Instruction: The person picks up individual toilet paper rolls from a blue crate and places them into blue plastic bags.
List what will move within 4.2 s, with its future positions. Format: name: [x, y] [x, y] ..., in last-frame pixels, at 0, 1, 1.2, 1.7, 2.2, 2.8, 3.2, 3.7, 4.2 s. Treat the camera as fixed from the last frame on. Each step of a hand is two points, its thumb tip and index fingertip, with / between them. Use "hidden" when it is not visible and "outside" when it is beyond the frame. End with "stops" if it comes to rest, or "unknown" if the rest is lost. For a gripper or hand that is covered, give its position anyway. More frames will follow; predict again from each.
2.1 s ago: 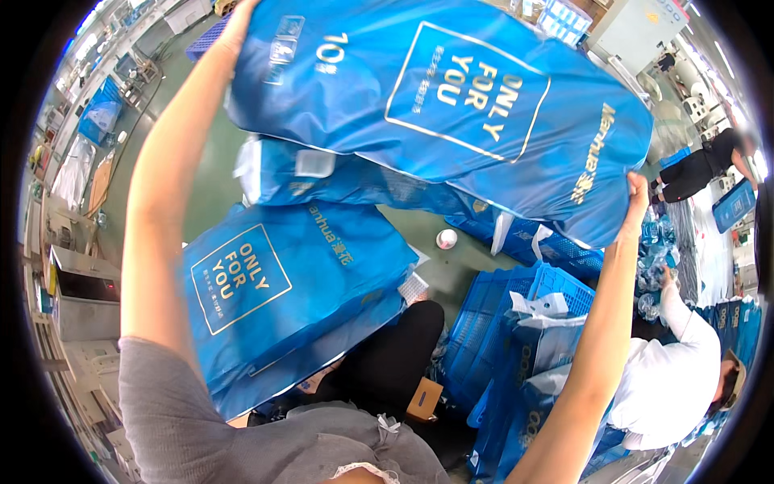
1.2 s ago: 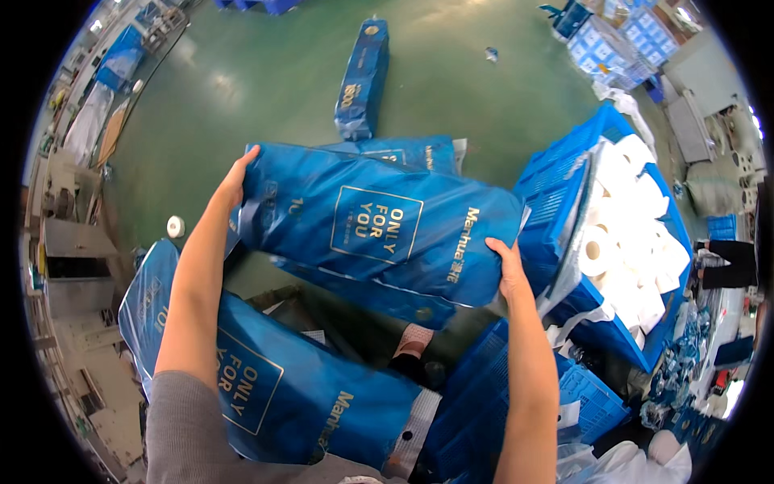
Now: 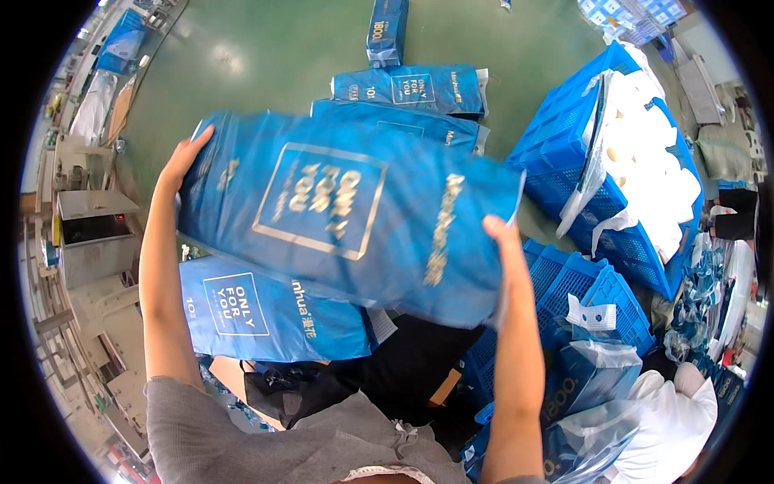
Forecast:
blue toilet paper pack: [351, 212] [410, 222] [402, 222] [350, 217] [350, 217] [350, 217] [350, 217] [350, 217] hidden
blue toilet paper pack: [399, 127] [408, 143] [409, 142] [403, 154] [424, 183] [413, 198] [422, 192] stops
left hand: [210, 128]/[213, 145] [417, 141]/[420, 113] [412, 151]/[417, 121] [402, 140]/[402, 136] [374, 223]/[389, 210] [415, 256]/[420, 250] [424, 248]/[430, 242] [419, 244]/[424, 238] [401, 240]/[396, 233]
right hand: [485, 220]/[485, 197] [465, 247]/[487, 231] [463, 248]/[485, 234] [477, 181]/[477, 169] [506, 245]/[512, 240] [512, 304]/[519, 295] [501, 418]/[506, 412] [469, 416]/[471, 410] [430, 418]/[433, 411]

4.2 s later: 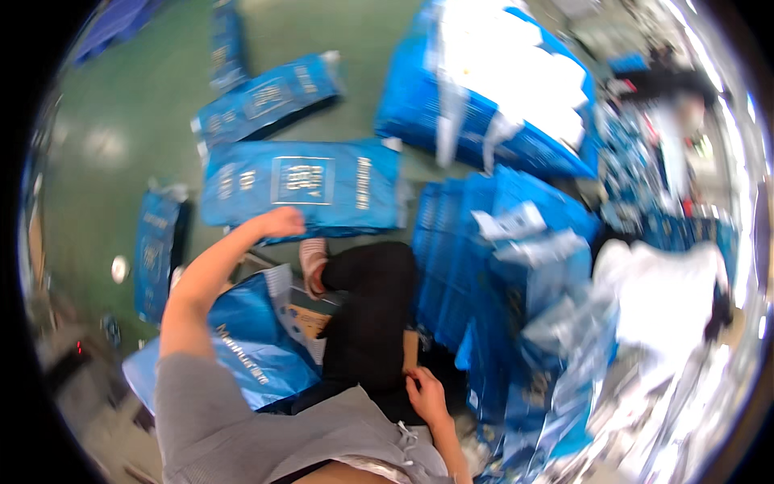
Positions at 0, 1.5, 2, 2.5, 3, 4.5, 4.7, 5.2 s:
blue toilet paper pack: [302, 185] [297, 167] stops
opened blue plastic bag: [566, 363] [566, 363] [566, 363] [566, 363] [566, 363] [548, 378] [552, 364] [548, 363]
left hand: [302, 233]/[296, 229] [315, 290]/[311, 280] [317, 280]/[312, 270] [301, 269]/[300, 256] [277, 352]/[285, 336] [589, 326]/[578, 315] [588, 312]/[576, 305] [622, 261]/[606, 257]
right hand: [409, 378]/[409, 371] [400, 401]/[400, 401] [406, 392]/[407, 391] [380, 425]/[382, 424] [368, 425]/[369, 422] [566, 368]/[566, 359] [576, 359]/[569, 348] [570, 368]/[582, 348]

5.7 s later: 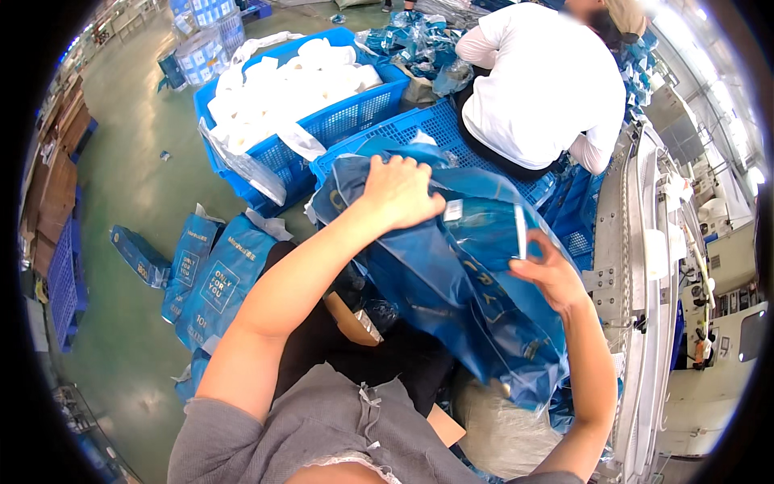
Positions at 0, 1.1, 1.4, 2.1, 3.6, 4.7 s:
opened blue plastic bag: [460, 260] [448, 181] stops
white toilet paper roll: hidden [466, 273] [483, 284] [466, 299] [275, 328] [309, 290]
blue and clear roll wrapper: hidden [458, 290] [479, 307] [437, 288] [433, 376] [430, 370]
left hand: [436, 200]/[417, 177] [470, 253]/[471, 218] [474, 260]/[480, 231] [429, 255]/[435, 247] [253, 288]/[274, 279] [280, 294]/[281, 290]
right hand: [512, 265]/[516, 240] [474, 254]/[486, 228] [502, 278]/[511, 260] [485, 292]/[498, 266] [478, 379]/[473, 372] [347, 299]/[353, 284]

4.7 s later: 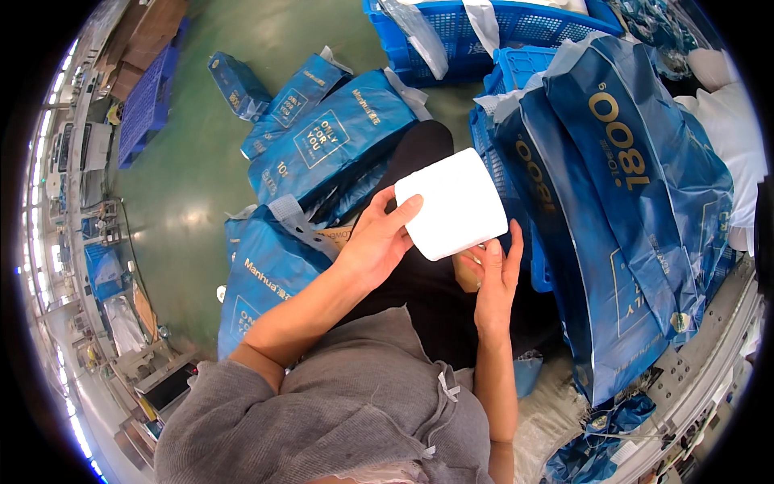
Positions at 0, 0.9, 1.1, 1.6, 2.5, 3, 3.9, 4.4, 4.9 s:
white toilet paper roll: [451, 203] [476, 225] [475, 226] [471, 231] [424, 208] [445, 206] [448, 198] [443, 188] [441, 191]
left hand: [416, 194]/[411, 183] [442, 261]/[428, 180] [443, 255]/[430, 180] [443, 245]/[432, 182] [384, 208]/[397, 176] [384, 190]/[385, 180] [396, 205]/[400, 206] [414, 210]/[403, 208] [403, 200]/[400, 195]
right hand: [495, 242]/[503, 222] [486, 276]/[493, 242] [475, 283]/[490, 246] [462, 288]/[484, 249] [432, 261]/[445, 231] [487, 208]/[466, 201] [466, 203]/[463, 196] [486, 201]/[458, 188] [485, 204]/[462, 190]

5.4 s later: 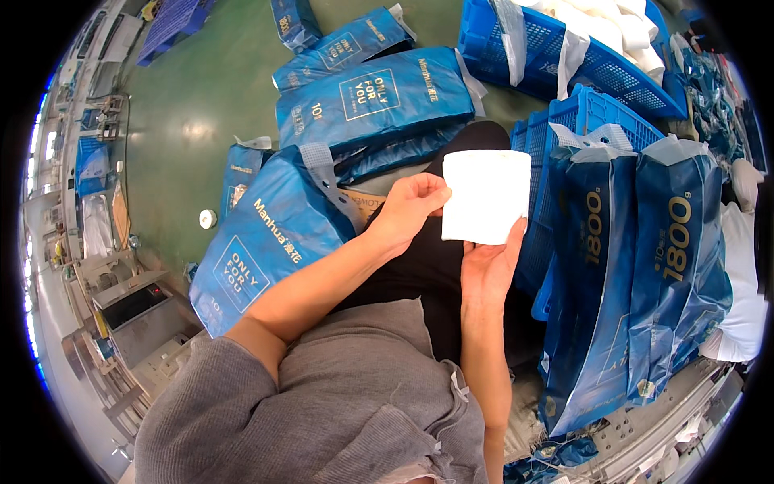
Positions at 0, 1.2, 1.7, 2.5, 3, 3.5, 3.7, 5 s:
opened blue plastic bag: [677, 264] [677, 264] [677, 264] [677, 264] [683, 273] [655, 326] [651, 316] [405, 460]
white toilet paper roll: [486, 196] [469, 208] [517, 217] [601, 41] hidden hidden hidden hidden
strip of toilet paper: hidden [379, 250] [407, 226] hidden hidden hidden hidden hidden
left hand: [449, 191]/[456, 190] [340, 278]/[351, 277] [367, 251]/[374, 252] outside/[563, 9] [660, 225]/[663, 188] [588, 243]/[639, 229] [587, 240]/[611, 237] [456, 414]/[466, 412]
right hand: [524, 222]/[508, 200] [497, 225]/[484, 212] [512, 254]/[526, 230] [522, 307]/[547, 282] [618, 282]/[634, 280] [647, 317]/[645, 314] [650, 310]/[649, 302] [325, 450]/[319, 438]

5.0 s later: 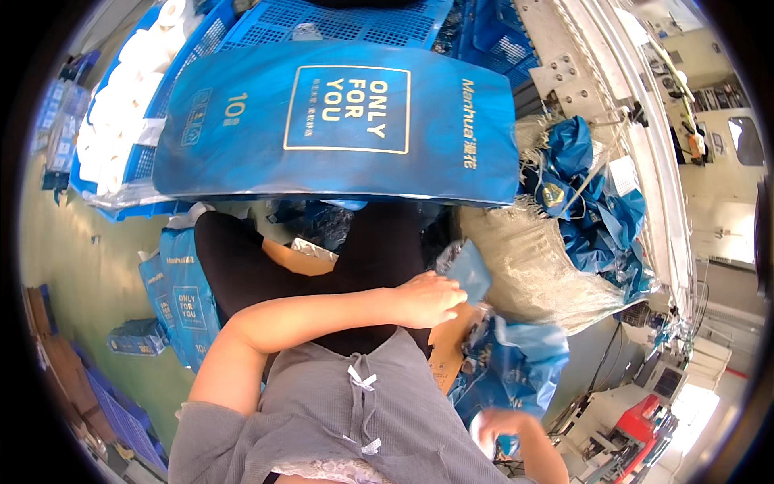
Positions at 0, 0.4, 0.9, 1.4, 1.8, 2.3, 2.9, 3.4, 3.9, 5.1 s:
white toilet paper roll: [490, 433] [422, 184] [336, 138] [320, 124] [324, 98] [363, 131] [296, 263] [271, 266] [287, 272] [281, 274]
blue and clear roll wrapper: [503, 443] [420, 184] [359, 161] [347, 163] [300, 102] [299, 209] [343, 318] [477, 263] hidden hidden
left hand: [449, 318]/[457, 301] [417, 249]/[371, 115] [321, 106]/[298, 85] [280, 108]/[274, 94] [225, 111]/[236, 80] [231, 258]/[238, 238] [253, 273]/[247, 246] [237, 267]/[251, 254] [282, 322]/[248, 258] [261, 286]/[248, 255]
right hand: [479, 439]/[471, 436] [438, 161]/[458, 118] [328, 117]/[356, 84] [363, 90]/[350, 80] [399, 63]/[372, 39] [385, 119]/[373, 98] [326, 251]/[322, 249] [505, 330]/[508, 322] [330, 264]/[331, 234] [317, 310]/[317, 237]

